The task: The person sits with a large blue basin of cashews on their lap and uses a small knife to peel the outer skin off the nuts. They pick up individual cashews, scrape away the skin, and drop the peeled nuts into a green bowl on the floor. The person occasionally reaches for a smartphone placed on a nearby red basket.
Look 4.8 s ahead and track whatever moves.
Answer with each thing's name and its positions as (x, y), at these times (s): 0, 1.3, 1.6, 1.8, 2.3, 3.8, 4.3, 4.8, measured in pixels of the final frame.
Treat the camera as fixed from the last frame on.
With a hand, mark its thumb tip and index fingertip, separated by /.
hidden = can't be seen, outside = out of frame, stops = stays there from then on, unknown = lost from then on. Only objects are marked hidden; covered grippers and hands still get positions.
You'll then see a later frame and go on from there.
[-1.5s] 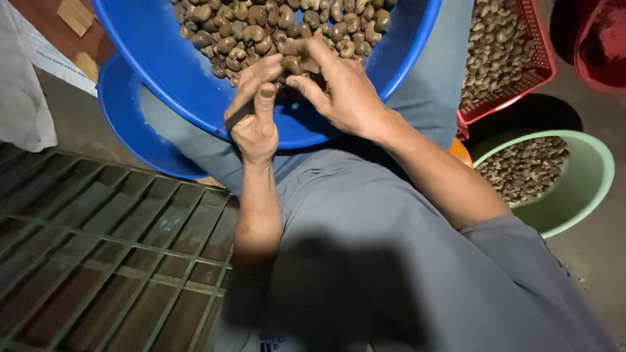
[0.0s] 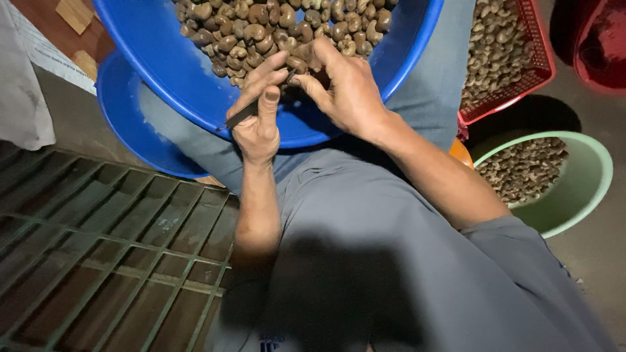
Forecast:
small dark knife: (245, 112) (243, 94) (245, 94) (245, 93) (242, 99) (238, 111) (240, 116) (239, 116)
left hand: (279, 91)/(286, 77) (253, 81)/(260, 62) (256, 80)/(264, 62) (258, 79)/(266, 61) (255, 81)/(268, 65) (264, 87)/(268, 66) (273, 94)/(278, 74) (271, 93)/(272, 72)
right hand: (299, 81)/(318, 69) (478, 15)/outside (527, 51)/(534, 45) (516, 72)/(540, 55) (341, 16)/outside (291, 78)/(291, 59) (287, 81)/(298, 60) (290, 82)/(292, 67)

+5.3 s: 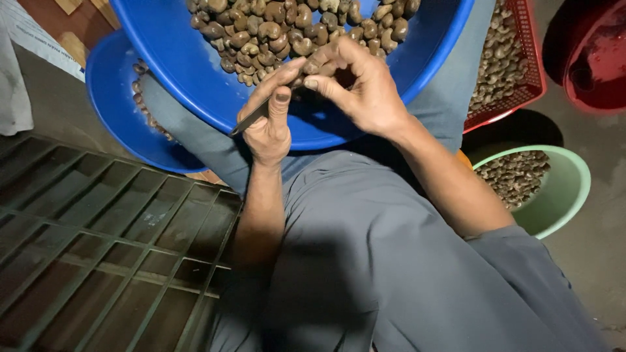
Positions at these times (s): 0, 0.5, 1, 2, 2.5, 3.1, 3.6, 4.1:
left hand: (290, 93)/(294, 74) (290, 96)/(300, 78) (291, 92)/(297, 78) (268, 98)/(281, 75) (257, 93)/(268, 68) (259, 92)/(270, 69) (254, 89)/(266, 71) (268, 92)/(274, 72)
right hand: (309, 83)/(316, 68) (312, 85)/(309, 55) (319, 87)/(310, 64) (319, 77)/(324, 56) (316, 79)/(327, 61) (318, 80)/(329, 59) (521, 27)/(508, 29) (490, 69)/(486, 74)

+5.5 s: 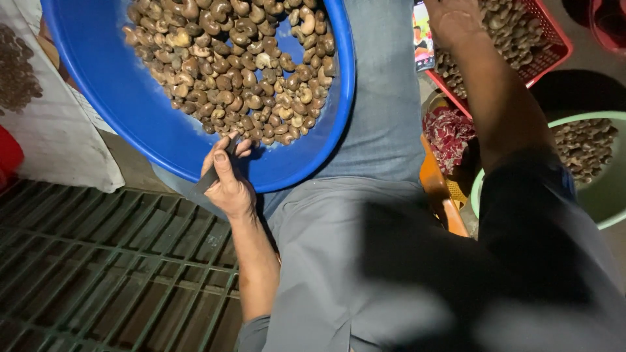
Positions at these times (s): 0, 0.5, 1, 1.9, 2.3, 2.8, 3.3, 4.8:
small dark knife: (214, 170) (218, 169) (220, 166) (232, 164) (229, 165) (213, 172) (216, 170) (220, 171)
left hand: (219, 155)/(224, 141) (221, 154)/(228, 140) (221, 152)/(229, 139) (241, 150)/(247, 137) (234, 150)/(242, 135) (223, 155)/(230, 136) (226, 150)/(234, 135) (232, 149)/(238, 134)
right hand: (440, 24)/outside (442, 17)/(441, 14) (394, 13)/(393, 6) (289, 51)/(280, 38) (260, 51)/(261, 41) (247, 138)/(244, 123) (245, 141)/(235, 120) (254, 138)/(244, 116)

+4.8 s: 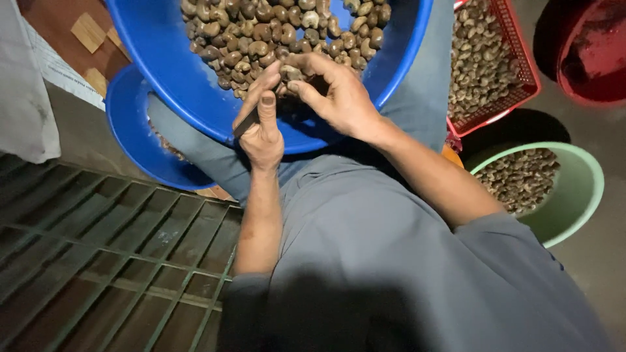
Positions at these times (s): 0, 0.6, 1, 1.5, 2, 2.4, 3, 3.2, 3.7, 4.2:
partly peeled tan cashew: (291, 72) (290, 69) (292, 74) (297, 79) (296, 77) (294, 80) (300, 79) (301, 78) (299, 79) (398, 45)
left hand: (273, 94)/(281, 79) (265, 93)/(275, 74) (260, 96)/(269, 74) (256, 99)/(271, 80) (258, 98)/(269, 79) (279, 100)/(289, 86) (273, 99)/(283, 84) (278, 96)/(285, 82) (279, 98)/(285, 80) (265, 92)/(275, 76)
right hand: (298, 88)/(290, 60) (299, 81)/(290, 56) (306, 78)/(288, 58) (308, 70)/(289, 63) (302, 85)/(294, 60) (303, 91)/(292, 66) (307, 90)/(293, 65) (306, 89)/(291, 63) (304, 92)/(293, 67) (390, 57)/(399, 31)

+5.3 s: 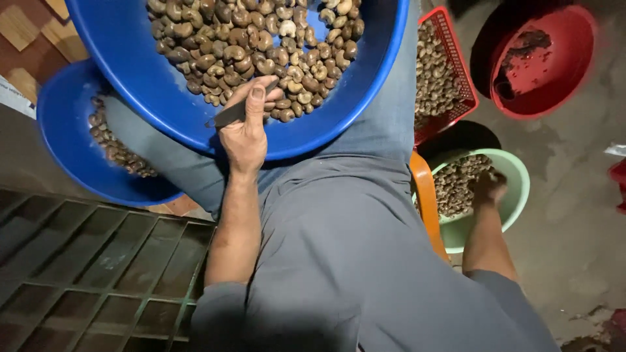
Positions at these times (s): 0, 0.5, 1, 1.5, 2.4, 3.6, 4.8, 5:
small dark knife: (240, 109) (237, 108) (232, 108) (234, 106) (231, 117) stops
pale cream cashew: (288, 28) (288, 28) hidden hidden (272, 74) (275, 73) (272, 75) (273, 78)
left hand: (255, 90)/(269, 78) (252, 93)/(261, 78) (248, 94)/(257, 79) (249, 92)/(261, 79) (259, 98)/(268, 80) (264, 104)/(269, 84) (261, 99)/(270, 83) (259, 97)/(266, 80)
right hand: (491, 169)/(494, 167) (335, 35)/(298, 5) (286, 34)/(277, 19) (295, 49)/(276, 8) (276, 86)/(276, 70) (281, 86)/(274, 61) (282, 89)/(274, 71) (283, 90)/(275, 78)

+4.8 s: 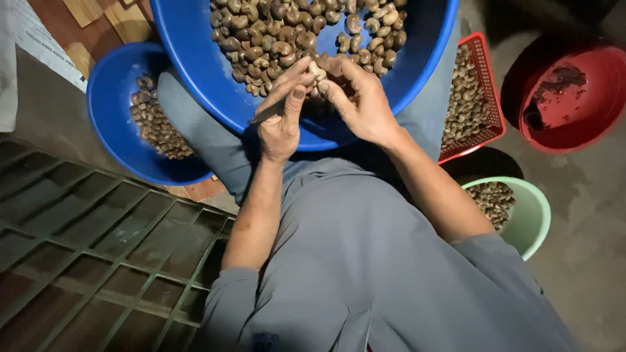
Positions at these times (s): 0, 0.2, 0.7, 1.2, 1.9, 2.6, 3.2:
small dark knife: (274, 109) (272, 108) (273, 114) (274, 114) (273, 106) (281, 99) (288, 106)
pale cream cashew: (317, 71) (317, 74) (317, 78) (319, 77) (341, 77) hidden hidden
left hand: (305, 92)/(315, 79) (303, 90)/(312, 75) (306, 99)/(310, 79) (307, 96)/(313, 81) (286, 92)/(296, 75) (298, 82)/(299, 69) (305, 89)/(307, 78)
right hand: (325, 86)/(320, 68) (325, 87)/(319, 75) (326, 89)/(314, 72) (331, 89)/(318, 64) (344, 91)/(337, 66) (476, 197)/(480, 195) (450, 93)/(452, 73)

